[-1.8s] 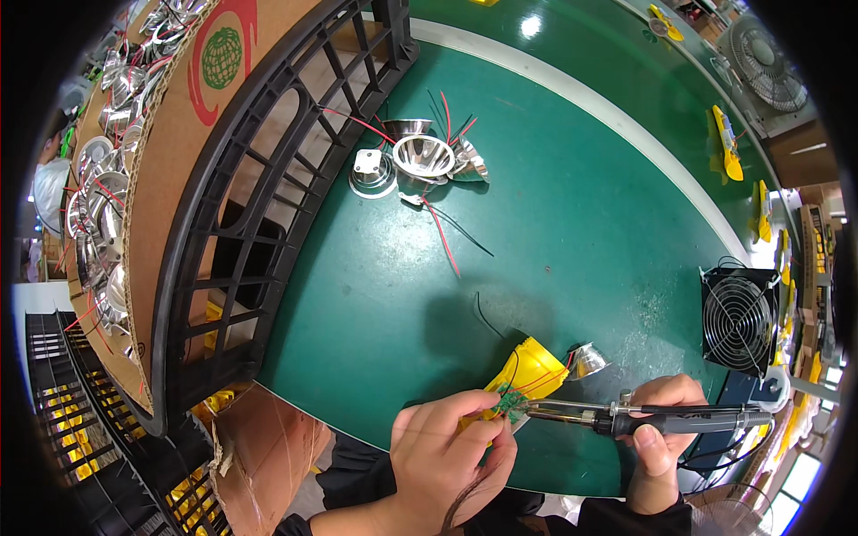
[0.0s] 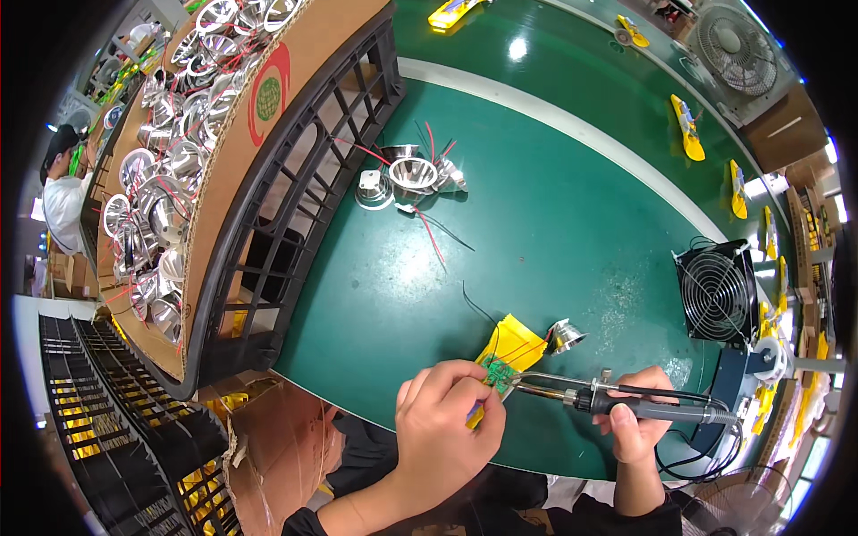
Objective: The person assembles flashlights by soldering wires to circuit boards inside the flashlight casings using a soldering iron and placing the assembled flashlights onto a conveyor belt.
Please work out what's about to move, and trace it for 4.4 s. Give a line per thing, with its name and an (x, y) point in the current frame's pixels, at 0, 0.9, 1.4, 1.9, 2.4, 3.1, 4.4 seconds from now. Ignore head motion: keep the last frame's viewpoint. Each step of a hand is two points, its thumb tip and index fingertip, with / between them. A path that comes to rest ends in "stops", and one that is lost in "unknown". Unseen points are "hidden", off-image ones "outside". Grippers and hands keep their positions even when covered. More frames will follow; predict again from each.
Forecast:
soldering iron: (610, 401) (612, 405) (633, 409) (640, 426) (645, 460) (633, 448) (569, 442)
yellow flashlight casing with circuit board: (493, 375) (494, 375) (493, 377) (496, 379) (458, 401) (435, 395) (439, 388)
silver reflector cup with wires: (566, 335) (566, 335) (566, 335) (563, 335) (545, 364) stops
left hand: (487, 393)/(484, 397) (489, 395)/(483, 399) (487, 394)/(483, 393) (494, 409)/(481, 387) (420, 408)/(434, 380) (387, 433)/(394, 418) (435, 418)/(442, 410)
right hand: (615, 404)/(623, 391) (624, 412)/(631, 389) (650, 417)/(653, 396) (653, 432)/(655, 421) (648, 461)/(654, 454) (645, 450)/(647, 438) (584, 450)/(592, 432)

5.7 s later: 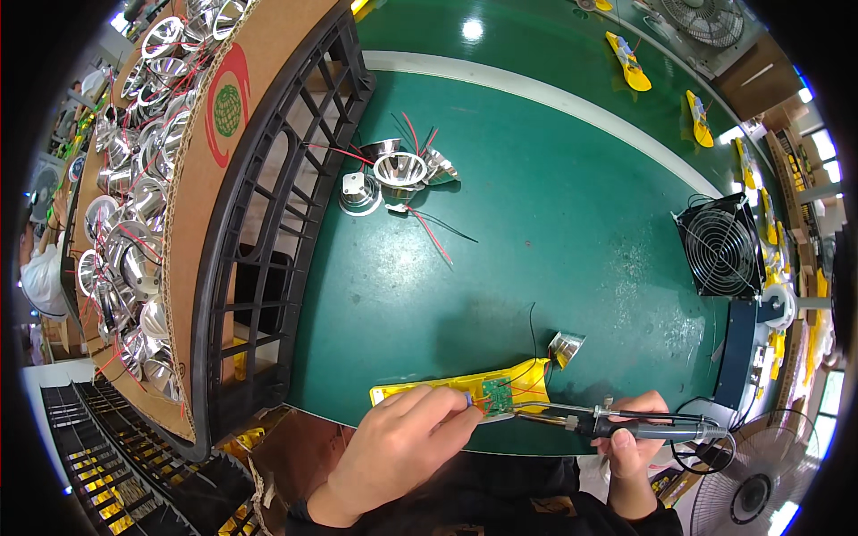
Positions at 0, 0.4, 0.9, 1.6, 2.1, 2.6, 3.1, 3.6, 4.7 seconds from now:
soldering iron: (599, 423) (613, 429) (642, 429) (645, 429) (673, 445) (688, 437) (681, 406) (637, 414) (604, 406)
yellow flashlight casing with circuit board: (463, 393) (463, 393) (465, 393) (465, 393) (462, 376) (491, 351) stops
silver reflector cup with wires: (566, 347) (566, 347) (566, 347) (563, 346) (550, 405) (466, 455) stops
left hand: (462, 423)/(474, 413) (464, 422)/(474, 411) (463, 422)/(473, 413) (464, 421)/(468, 416) (449, 382)/(480, 357) (378, 394)/(381, 372) (446, 413)/(449, 406) (477, 426)/(471, 424) (477, 427)/(470, 421)
right hand: (616, 429)/(619, 411) (626, 437)/(631, 415) (663, 437)/(664, 417) (666, 437)/(665, 418) (692, 456)/(686, 435) (706, 446)/(703, 430) (707, 415)/(701, 398) (657, 432)/(666, 394) (626, 422)/(627, 386)

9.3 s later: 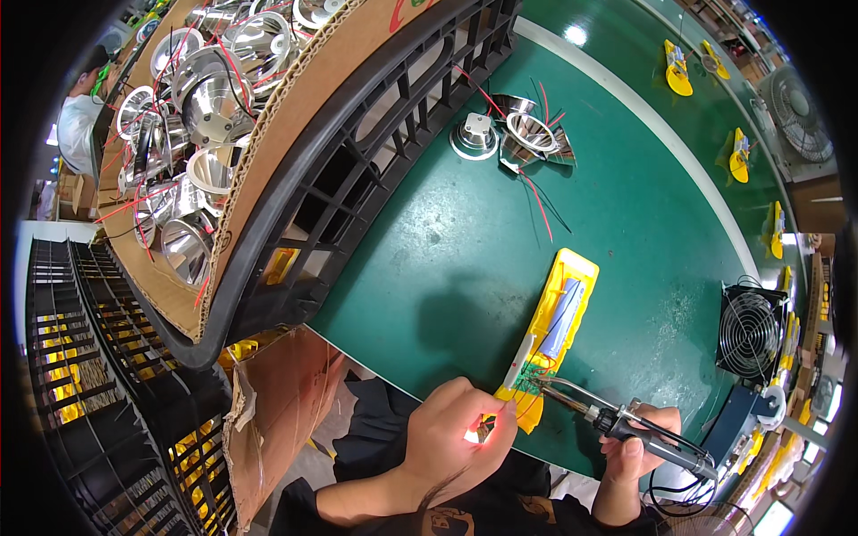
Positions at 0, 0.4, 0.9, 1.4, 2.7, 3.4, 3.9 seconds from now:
soldering iron: (614, 423) (617, 427) (631, 430) (627, 432) (670, 398) (676, 400) (657, 477)
yellow flashlight casing with circuit board: (550, 339) (550, 339) (550, 339) (550, 339) outside outside outside
yellow flashlight casing with circuit board: (677, 70) (677, 70) (677, 70) (677, 70) (677, 70) (665, 44) (617, 334)
left hand: (505, 406)/(497, 409) (504, 407)/(496, 410) (503, 402)/(497, 406) (506, 399)/(502, 400) (585, 17)/(573, 1) (632, 49)/(620, 47) (537, 359)/(520, 360)
right hand: (632, 441)/(639, 411) (634, 445)/(643, 416) (648, 451)/(657, 422) (642, 451)/(652, 423) (675, 456)/(677, 444) (680, 443)/(676, 433) (664, 482)/(662, 472)

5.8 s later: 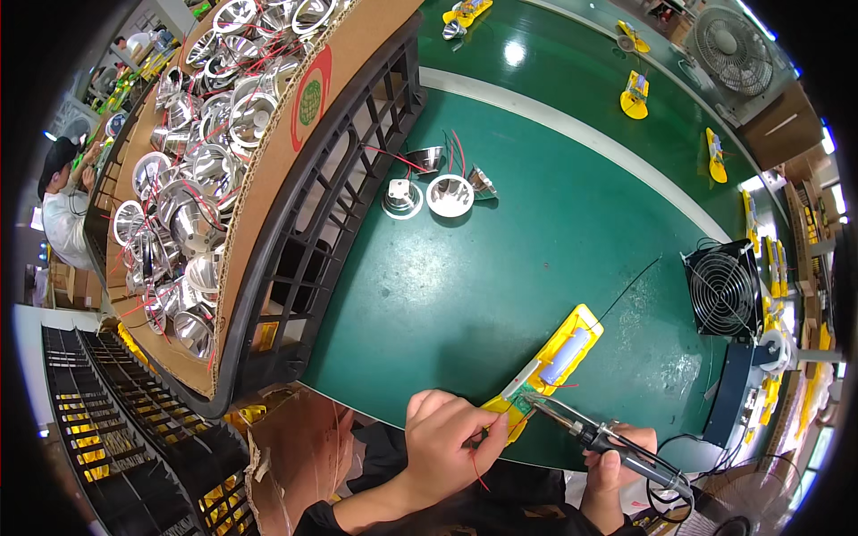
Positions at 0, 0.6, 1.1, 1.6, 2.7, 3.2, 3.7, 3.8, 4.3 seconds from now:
soldering iron: (599, 440) (598, 441) (614, 449) (628, 456) (600, 447) (600, 449) (601, 449) (601, 449) (623, 456)
right hand: (614, 450)/(605, 442) (612, 454)/(609, 441) (626, 468)/(635, 446) (638, 471)/(646, 452) (612, 458)/(619, 443) (609, 462)/(617, 446) (606, 462)/(616, 445) (610, 462)/(618, 444) (636, 471)/(643, 451)

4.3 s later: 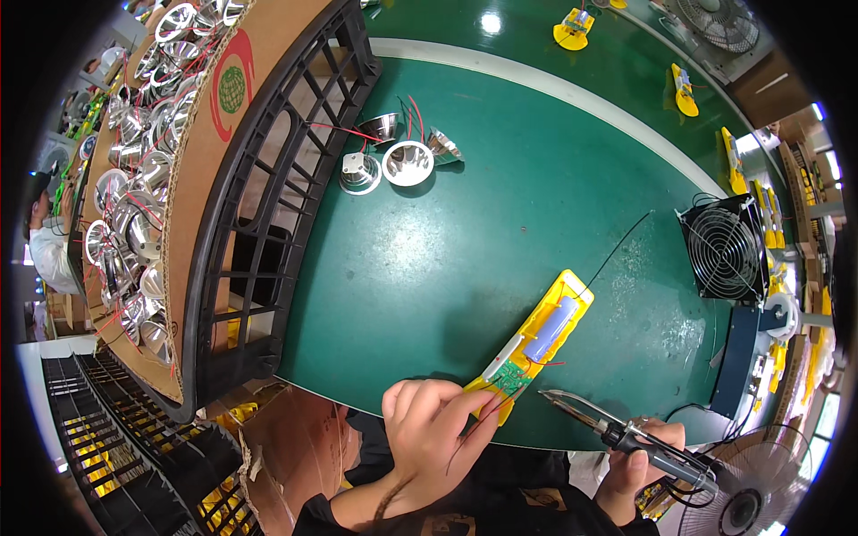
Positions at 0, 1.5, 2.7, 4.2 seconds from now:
soldering iron: (623, 437) (637, 357) (659, 445) (604, 403)
yellow flashlight casing with circuit board: (534, 343) outside outside outside
silver reflector cup with wires: (408, 163) hidden (409, 166) (476, 405)
left hand: (487, 408)/(485, 399) (520, 15)/(496, 1) (441, 183)/(418, 191) (494, 382)/(486, 388)
right hand: (638, 455)/(646, 430) (667, 398)/(660, 387) (663, 456)/(667, 442) (624, 411)/(627, 393)

